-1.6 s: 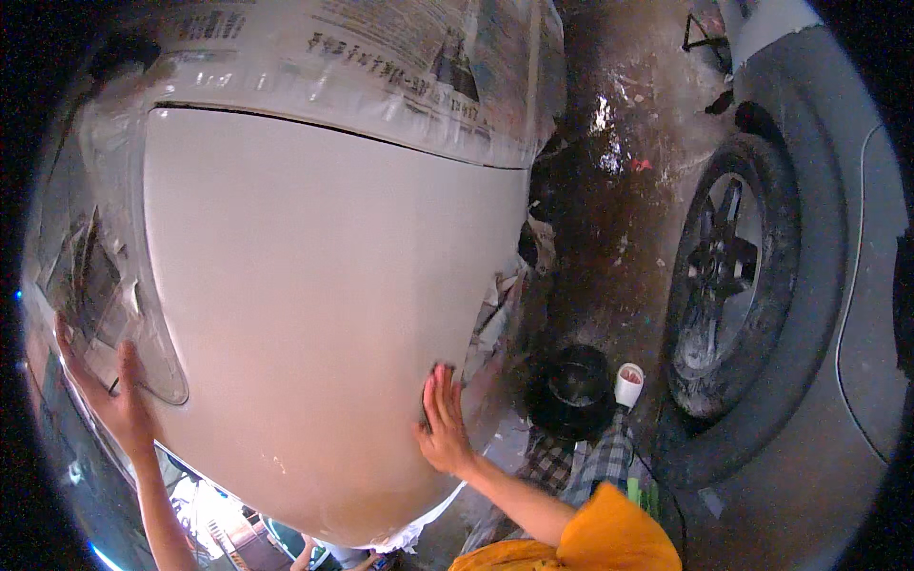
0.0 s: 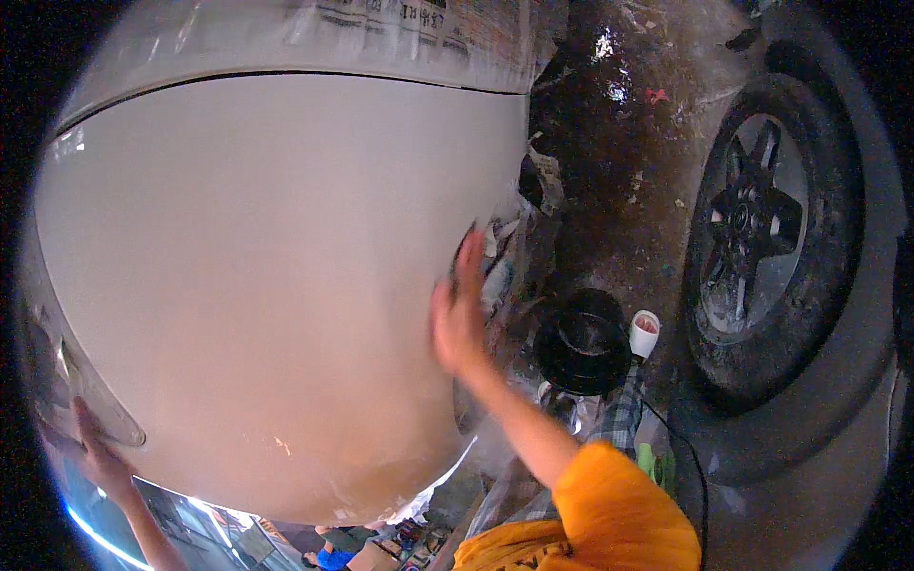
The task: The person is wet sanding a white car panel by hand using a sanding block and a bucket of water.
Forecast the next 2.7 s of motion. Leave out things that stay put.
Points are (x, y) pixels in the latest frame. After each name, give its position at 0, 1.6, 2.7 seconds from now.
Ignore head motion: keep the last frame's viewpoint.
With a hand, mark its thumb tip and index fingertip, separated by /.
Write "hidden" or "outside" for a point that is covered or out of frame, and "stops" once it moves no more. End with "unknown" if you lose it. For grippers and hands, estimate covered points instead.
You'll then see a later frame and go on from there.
dark sandpaper sanding block: (466, 257) (446, 434) (407, 159)
right hand: (437, 281)/(473, 236) (423, 439)/(437, 414) (379, 254)/(401, 169)

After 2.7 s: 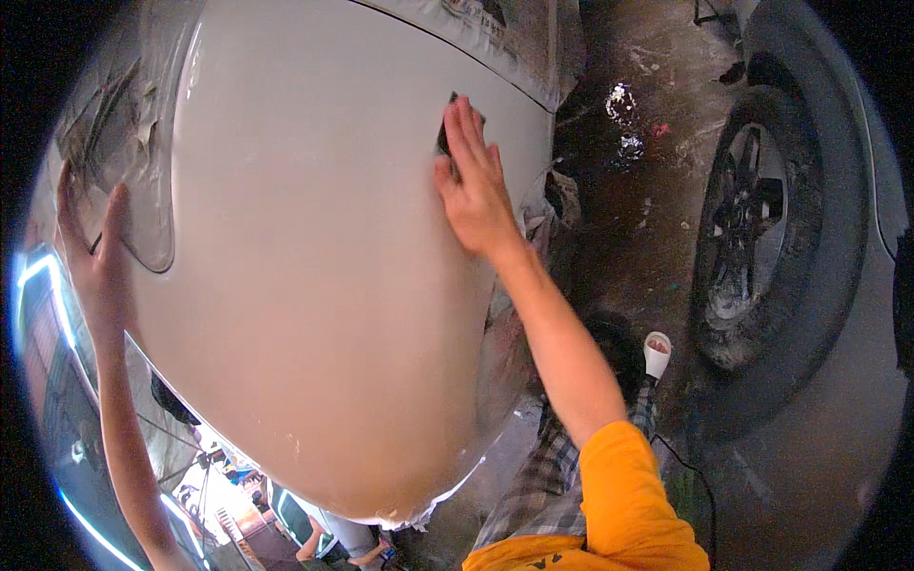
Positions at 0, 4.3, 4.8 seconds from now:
dark sandpaper sanding block: (458, 126) (466, 455) (469, 418)
right hand: (428, 198)/(453, 133) (449, 462)/(472, 441) (454, 432)/(477, 405)

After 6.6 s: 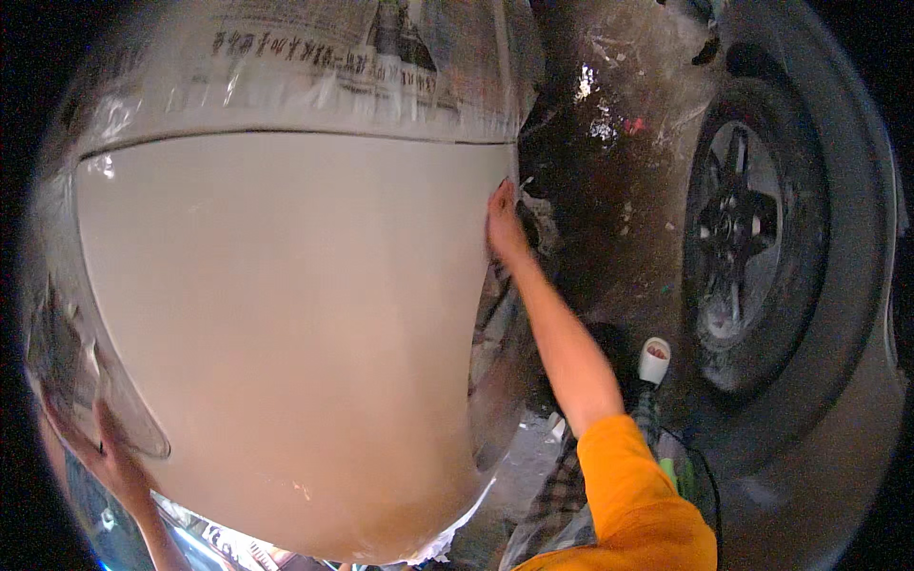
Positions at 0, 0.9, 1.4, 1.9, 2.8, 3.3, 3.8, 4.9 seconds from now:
dark sandpaper sanding block: (503, 193) (476, 166) (443, 214) (449, 351) (397, 356) (433, 459) (428, 452) (383, 254)
right hand: (469, 232)/(489, 201) (453, 176)/(475, 154) (419, 226)/(452, 185) (425, 364)/(449, 317) (387, 391)/(404, 344) (427, 466)/(432, 445) (415, 455)/(420, 431) (362, 328)/(379, 260)

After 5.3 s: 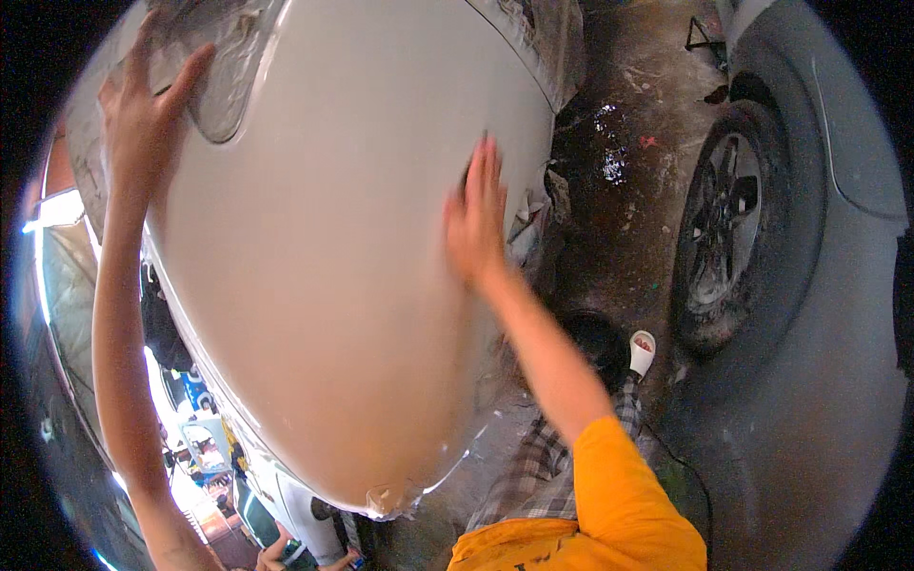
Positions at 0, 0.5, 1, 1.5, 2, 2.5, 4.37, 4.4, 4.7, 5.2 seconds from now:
dark sandpaper sanding block: (477, 166) (459, 331) (457, 304) (467, 262) (490, 101) (371, 22) (497, 121) (506, 121) (494, 206) (493, 228)
left hand: (199, 65)/(179, 18) (354, 190)/(348, 130) (270, 253)/(253, 196) (190, 85)/(157, 41) (180, 95)/(150, 55) (181, 106)/(145, 65) unknown
right hand: (444, 217)/(484, 163) (431, 364)/(459, 330) (430, 341)/(460, 305) (418, 317)/(451, 274) (451, 159)/(483, 111) (329, 116)/(361, 40) (492, 121)/(515, 109) (508, 120)/(529, 111) (489, 195)/(515, 174) (481, 226)/(510, 194)

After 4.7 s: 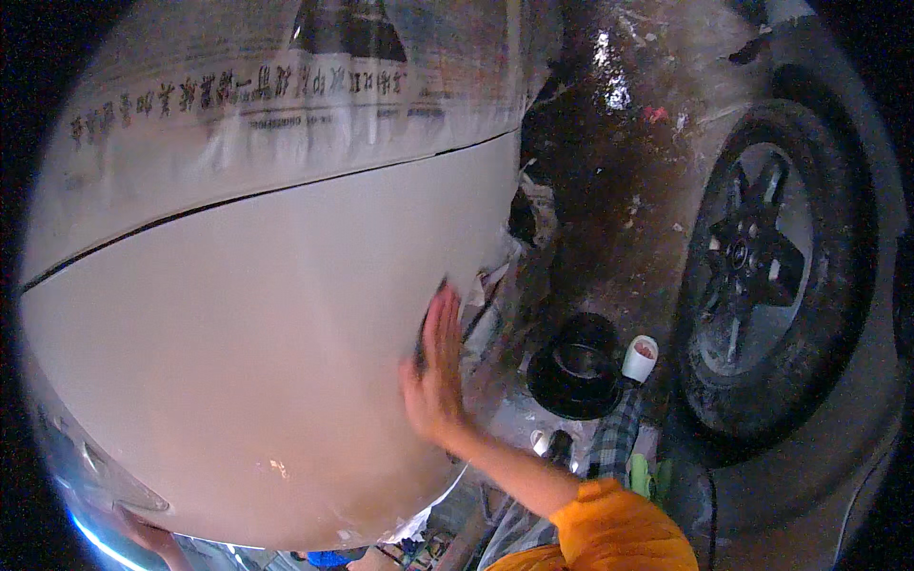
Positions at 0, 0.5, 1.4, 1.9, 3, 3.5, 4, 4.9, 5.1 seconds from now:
dark sandpaper sanding block: (436, 317) (433, 354) (433, 463) (448, 473) (355, 471) (449, 429) (449, 449) (462, 455) (430, 485)
right hand: (428, 301)/(463, 257) (420, 347)/(452, 302) (413, 461)/(434, 447) (431, 464)/(452, 451) (354, 477)/(358, 473) (424, 447)/(447, 430) (428, 462)/(451, 448) (447, 466)/(464, 451) (419, 487)/(437, 476)

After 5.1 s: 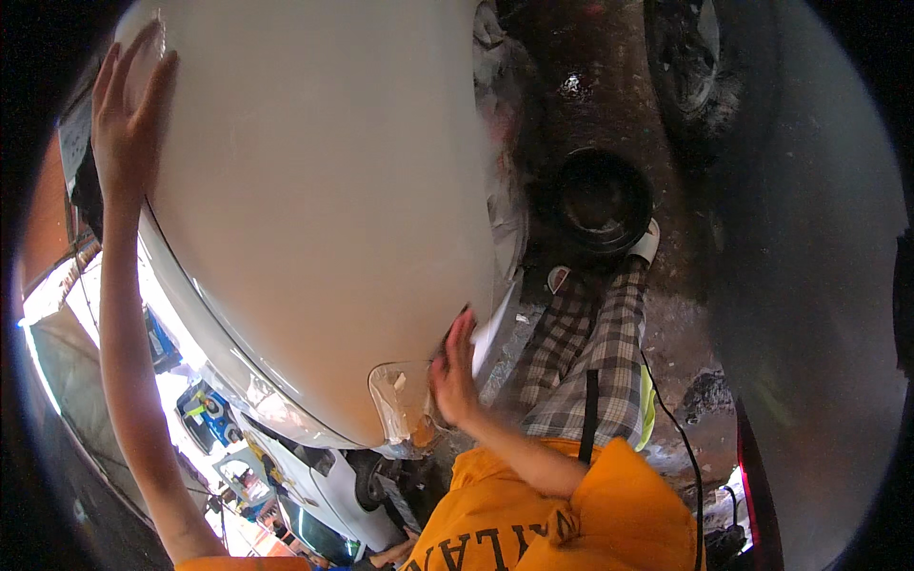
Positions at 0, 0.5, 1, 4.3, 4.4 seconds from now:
dark sandpaper sanding block: (457, 330) (484, 309) (458, 251) (471, 11) (442, 99)
left hand: (171, 69)/(164, 31) (168, 61)/(157, 20) (363, 110)/(376, 47) unknown
right hand: (440, 342)/(465, 304) (454, 306)/(476, 264) (432, 263)/(454, 208) (439, 35)/(471, 8) (420, 133)/(454, 82)

